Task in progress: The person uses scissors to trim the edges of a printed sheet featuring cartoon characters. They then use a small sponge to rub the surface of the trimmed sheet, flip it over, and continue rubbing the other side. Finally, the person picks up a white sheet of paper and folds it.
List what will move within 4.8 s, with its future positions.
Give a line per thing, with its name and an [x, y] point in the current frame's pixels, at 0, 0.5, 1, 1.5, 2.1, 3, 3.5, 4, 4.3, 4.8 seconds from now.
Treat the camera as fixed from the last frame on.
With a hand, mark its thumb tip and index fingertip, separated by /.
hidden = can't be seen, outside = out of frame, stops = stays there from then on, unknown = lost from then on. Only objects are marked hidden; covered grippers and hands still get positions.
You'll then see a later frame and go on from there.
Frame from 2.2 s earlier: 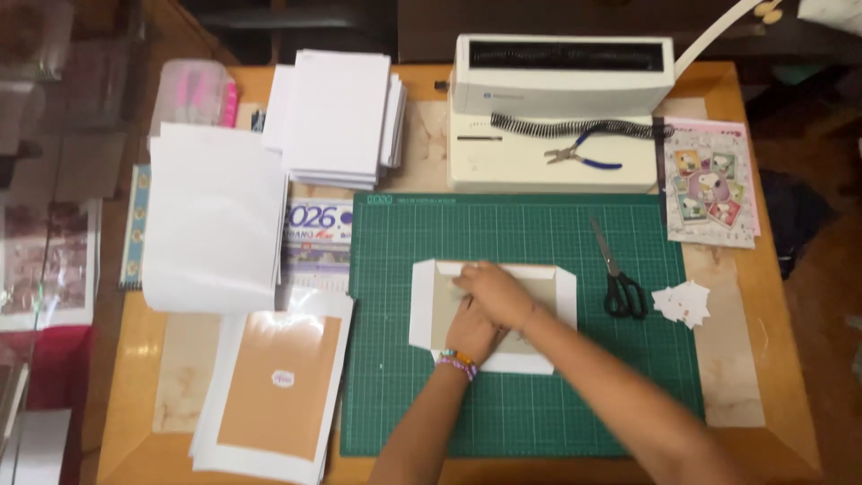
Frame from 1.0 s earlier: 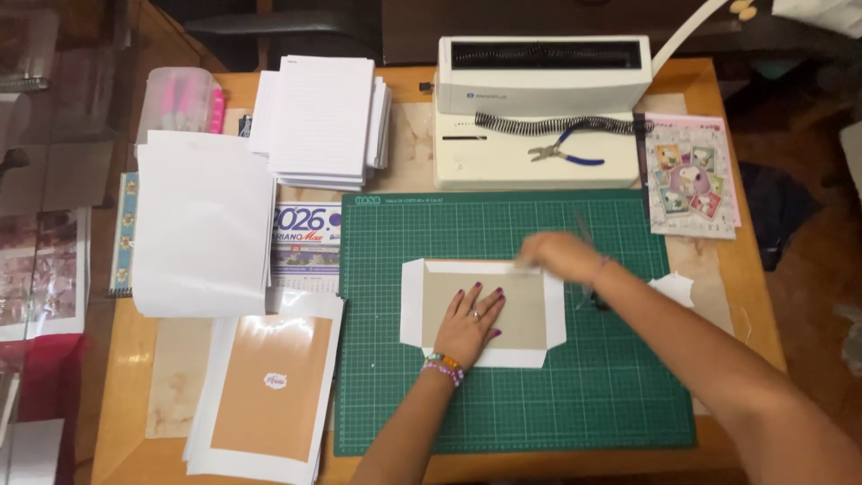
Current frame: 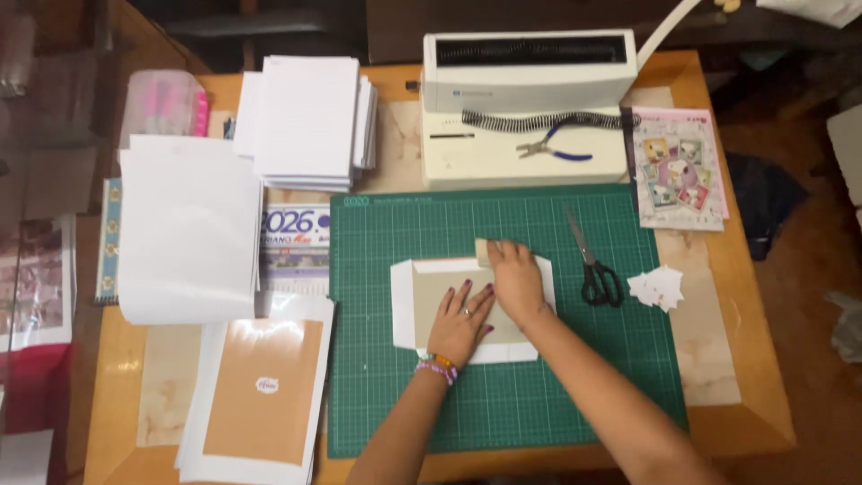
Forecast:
cardboard cover wrapped in cartoon-printed sheet: [473, 309] [475, 307] [475, 306] [477, 306] [475, 307] [503, 259] [522, 249] [493, 251] [497, 259] [485, 316]
small flat beige sponge: [490, 252] [501, 264] [508, 248] [503, 249] [460, 200] [478, 203] stops
left hand: [491, 326]/[494, 296] [491, 326]/[495, 292] [491, 325]/[495, 291] [493, 326]/[497, 291] [492, 325]/[496, 292] [508, 350]/[506, 289] [459, 283]/[467, 279] [431, 274]/[429, 267] [420, 289]/[414, 278] [413, 297]/[420, 292]
right hand: [500, 266]/[489, 243] [519, 262]/[497, 262] [521, 246]/[512, 246] [523, 245]/[511, 248] [473, 213]/[457, 195] [548, 221]/[544, 201] [586, 211]/[575, 207] [560, 262]/[554, 248] [561, 270]/[564, 263] [544, 308]/[528, 292]

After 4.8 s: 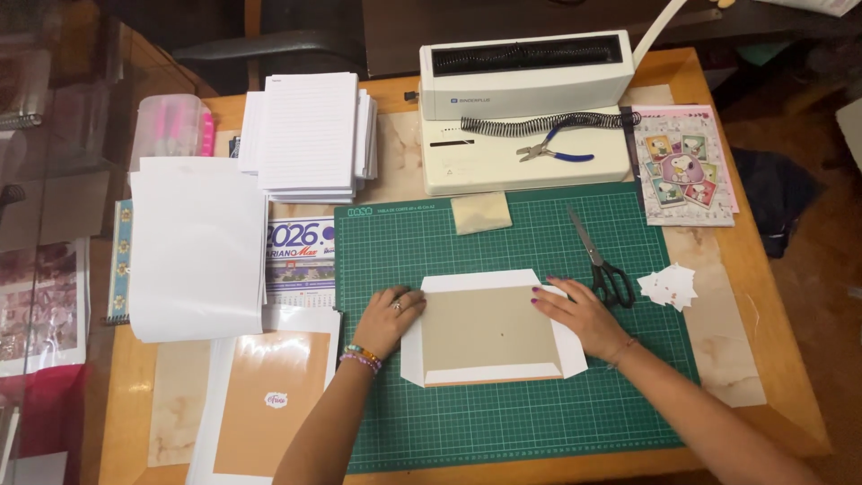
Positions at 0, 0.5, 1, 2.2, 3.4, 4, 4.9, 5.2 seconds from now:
cardboard cover wrapped in cartoon-printed sheet: [490, 327] [491, 324] [486, 275] [482, 313] stops
small flat beige sponge: [481, 213] [481, 213] [481, 213] [481, 213] [449, 262] [458, 262] [475, 278] [510, 296]
left hand: [417, 311]/[424, 305] [415, 313]/[420, 307] [425, 299]/[405, 273] [422, 301]/[427, 291] [507, 337]/[502, 301] [506, 338]/[502, 303] [508, 338]/[497, 312] [508, 336]/[492, 317]
right hand: [550, 317]/[533, 302] [550, 303]/[532, 300] [537, 286]/[548, 271] [538, 284]/[542, 289] [468, 269]/[471, 268] [471, 271]/[474, 270] [498, 278]/[493, 278] [528, 293]/[519, 295]

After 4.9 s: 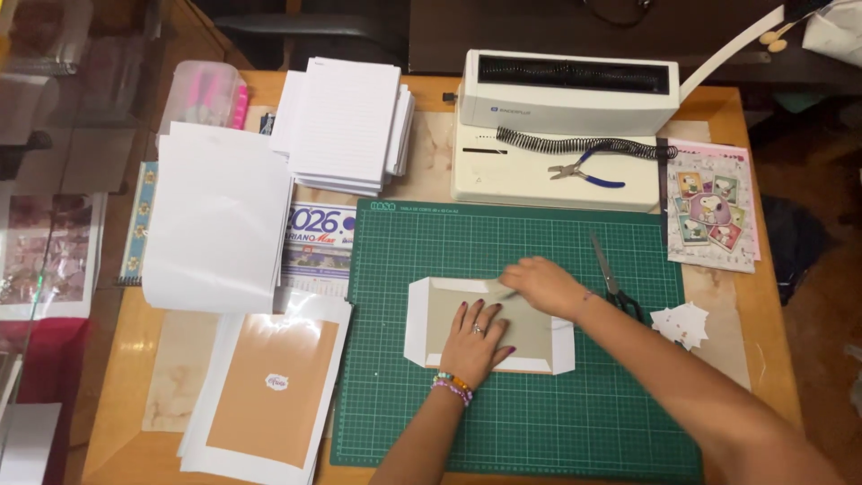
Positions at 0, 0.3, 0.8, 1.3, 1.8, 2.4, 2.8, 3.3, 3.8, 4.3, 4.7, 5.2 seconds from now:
small flat beige sponge: [500, 290] [531, 311] [521, 291] [506, 299] [510, 279] [461, 269] [463, 296] [445, 278] [444, 259] [523, 301] [517, 247] [506, 223]
left hand: [513, 349]/[506, 322] [514, 347]/[501, 326] [511, 349]/[497, 331] [510, 346]/[494, 331] [512, 348]/[497, 330] [504, 354]/[509, 325] [505, 350]/[507, 329] [507, 351]/[507, 330] [506, 348]/[509, 323] [504, 349]/[508, 324] [502, 350]/[507, 324] [512, 368]/[508, 326]
right hand: [512, 289]/[507, 288] [539, 307]/[531, 309] [524, 305]/[515, 283] [515, 318]/[504, 294] [526, 290]/[513, 273] [469, 274]/[461, 267] [470, 298]/[463, 301] [457, 281]/[449, 281] [460, 256]/[442, 259] [533, 289]/[515, 300] [525, 250]/[514, 238] [475, 283]/[476, 276]

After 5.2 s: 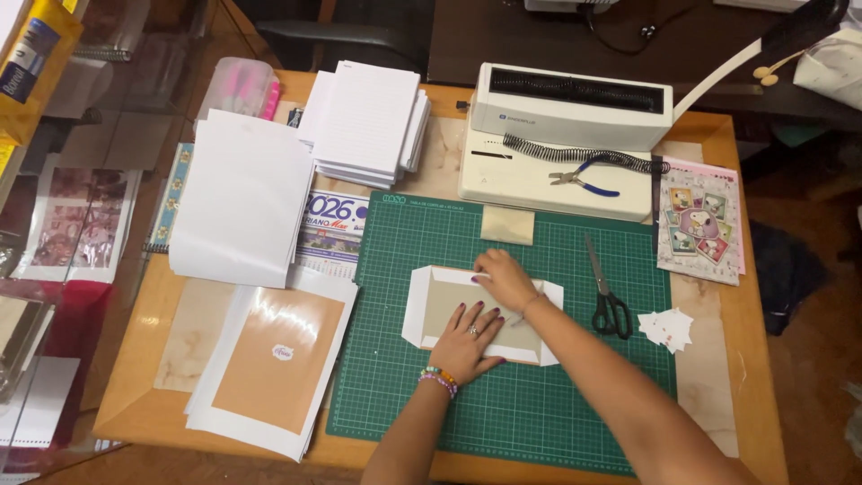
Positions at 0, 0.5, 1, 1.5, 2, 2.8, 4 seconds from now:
cardboard cover wrapped in cartoon-printed sheet: [483, 315] [507, 313] [490, 340] [493, 342] [508, 245] [484, 346] [485, 345]
small flat beige sponge: [508, 225] [508, 225] [508, 225] [508, 225] [507, 225] [505, 225] [501, 269]
left hand: [505, 359]/[504, 319] [495, 365]/[501, 323] [452, 298]/[465, 284] [452, 301]/[462, 288] [461, 276]/[451, 276] [509, 346]/[505, 309] [518, 350]/[506, 303]
right hand: [476, 280]/[477, 272] [513, 272]/[504, 261] [519, 317]/[535, 295] [530, 308]/[519, 293] [522, 284]/[534, 283] [518, 242]/[514, 228] [515, 276]/[507, 276]

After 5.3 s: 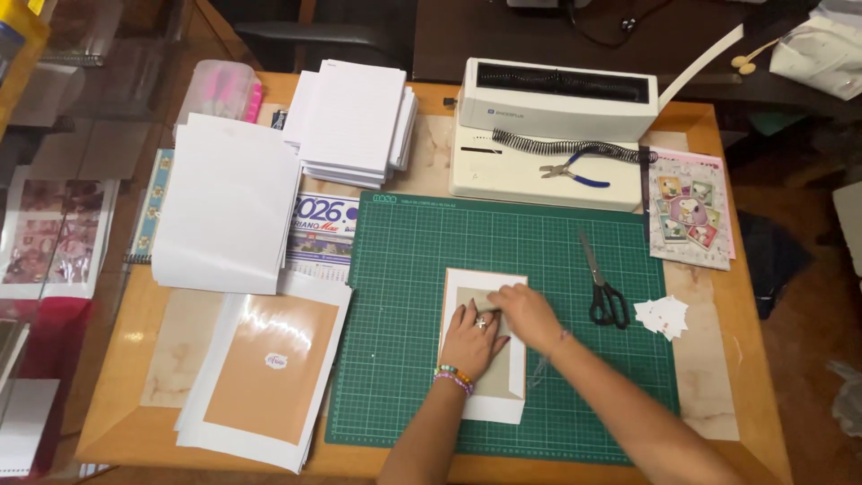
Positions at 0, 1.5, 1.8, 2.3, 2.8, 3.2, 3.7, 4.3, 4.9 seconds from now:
cardboard cover wrapped in cartoon-printed sheet: [483, 342] [483, 348] [482, 346] [481, 345] [483, 347] [479, 340] [496, 297] [462, 235] [501, 325]
small flat beige sponge: [489, 302] [459, 266] [462, 261] [547, 285] [512, 230] stops
left hand: [507, 338]/[498, 312] [496, 335]/[505, 318] [502, 335]/[505, 319] [501, 334]/[503, 320] [488, 331]/[497, 305] [484, 315]/[475, 290] [475, 295]/[477, 291] [467, 268]/[414, 246] [453, 295]/[468, 281]
right hand: [504, 304]/[490, 304] [458, 279]/[448, 281] [469, 258]/[452, 265] [540, 284]/[536, 293] [514, 258]/[494, 229] [521, 283]/[536, 260] [505, 239]/[506, 221] [513, 266]/[510, 251] [533, 297]/[521, 281]

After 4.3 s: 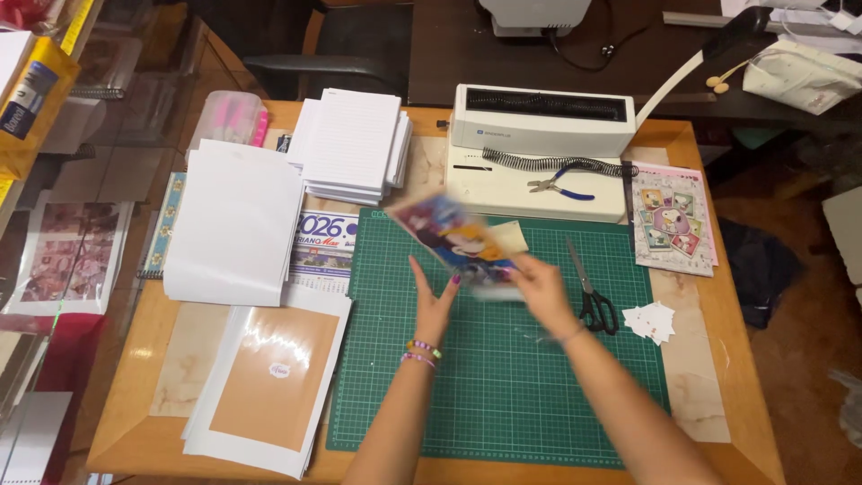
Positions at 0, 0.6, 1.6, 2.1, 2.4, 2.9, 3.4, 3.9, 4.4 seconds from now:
cardboard cover wrapped in cartoon-printed sheet: [455, 245] [495, 332] [498, 314] [497, 304] [487, 342] [482, 328] stops
small flat beige sponge: [506, 237] [506, 237] [506, 237] [506, 237] [506, 237] [488, 248] [468, 255] [466, 255] [457, 269]
left hand: [460, 276]/[410, 257] [448, 304]/[462, 290] [450, 301]/[451, 301] [446, 295]/[450, 295] [457, 306]/[464, 300] [511, 345]/[506, 308] stops
right hand: [505, 274]/[502, 260] [525, 305]/[513, 290] [516, 311]/[511, 306] [518, 298]/[513, 296] [525, 280]/[516, 274] [493, 259]/[485, 251] [475, 265]/[472, 262] [479, 264]/[471, 258] [470, 278]/[457, 279]

